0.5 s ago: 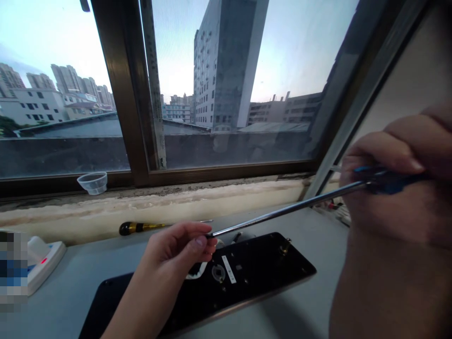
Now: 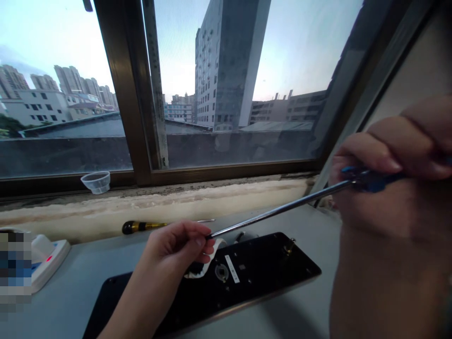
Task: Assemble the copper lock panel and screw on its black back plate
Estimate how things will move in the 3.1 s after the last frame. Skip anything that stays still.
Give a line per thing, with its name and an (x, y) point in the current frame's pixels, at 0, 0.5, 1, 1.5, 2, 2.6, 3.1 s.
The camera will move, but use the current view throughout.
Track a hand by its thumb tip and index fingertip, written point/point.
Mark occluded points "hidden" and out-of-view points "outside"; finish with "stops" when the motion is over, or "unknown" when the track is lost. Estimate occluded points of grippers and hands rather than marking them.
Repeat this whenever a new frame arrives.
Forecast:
blue-handled screwdriver: hidden (292, 181) (227, 201) (175, 198) (144, 199) (138, 202) (155, 200)
copper lock panel with black back plate: (210, 282) (210, 282) (206, 288) (210, 288) (219, 284) (222, 281) (223, 277)
small black screw: (208, 237) (188, 241) (152, 271) hidden hidden hidden hidden
left hand: (211, 234)/(212, 234) (186, 235)/(195, 234) (162, 269)/(162, 281) (161, 272)/(160, 284) stops

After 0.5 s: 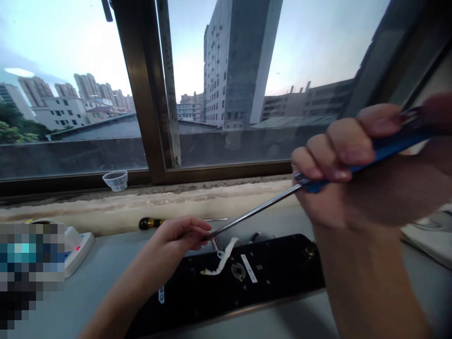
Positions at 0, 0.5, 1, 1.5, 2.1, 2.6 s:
blue-handled screwdriver: (321, 177) (247, 197) (197, 194) (167, 194) (162, 197) (178, 196)
copper lock panel with black back plate: (226, 282) (222, 285) (225, 285) (234, 281) (237, 279) (237, 275)
small black screw: (208, 236) (175, 263) hidden hidden hidden hidden
left hand: (202, 231)/(211, 231) (179, 263)/(178, 275) (178, 266)/(176, 277) stops
right hand: (419, 90)/(367, 142) (281, 143)/(274, 169) (214, 131)/(201, 152) (142, 140)/(159, 147) (140, 138)/(162, 145) (154, 150)/(171, 154)

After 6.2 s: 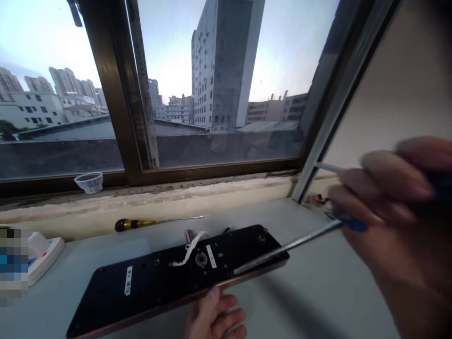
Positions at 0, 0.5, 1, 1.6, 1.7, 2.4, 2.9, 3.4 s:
blue-handled screwdriver: hidden (284, 191) (284, 192) (241, 187) (233, 190) (235, 190) (245, 194) (255, 198)
copper lock panel with black back plate: (189, 276) (193, 272) (193, 273) (191, 273) (191, 273) (185, 268) (188, 268) (189, 266)

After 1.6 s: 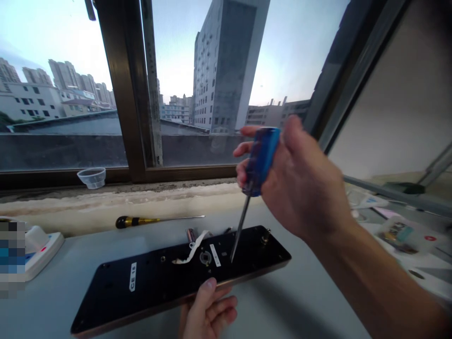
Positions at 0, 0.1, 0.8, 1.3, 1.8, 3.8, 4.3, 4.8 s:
blue-handled screwdriver: (252, 186) (245, 189) (246, 189) (257, 193) (266, 198) outside stops
copper lock panel with black back plate: (192, 271) (191, 272) (187, 267) (189, 267) (190, 265) (193, 253) stops
right hand: (260, 131)/(253, 143) (250, 131)/(243, 143) (245, 131)/(257, 124) (258, 122)/(265, 126) (251, 139)/(276, 160) (285, 255)/(274, 247) (281, 245)/(271, 240) (273, 250)/(264, 223)

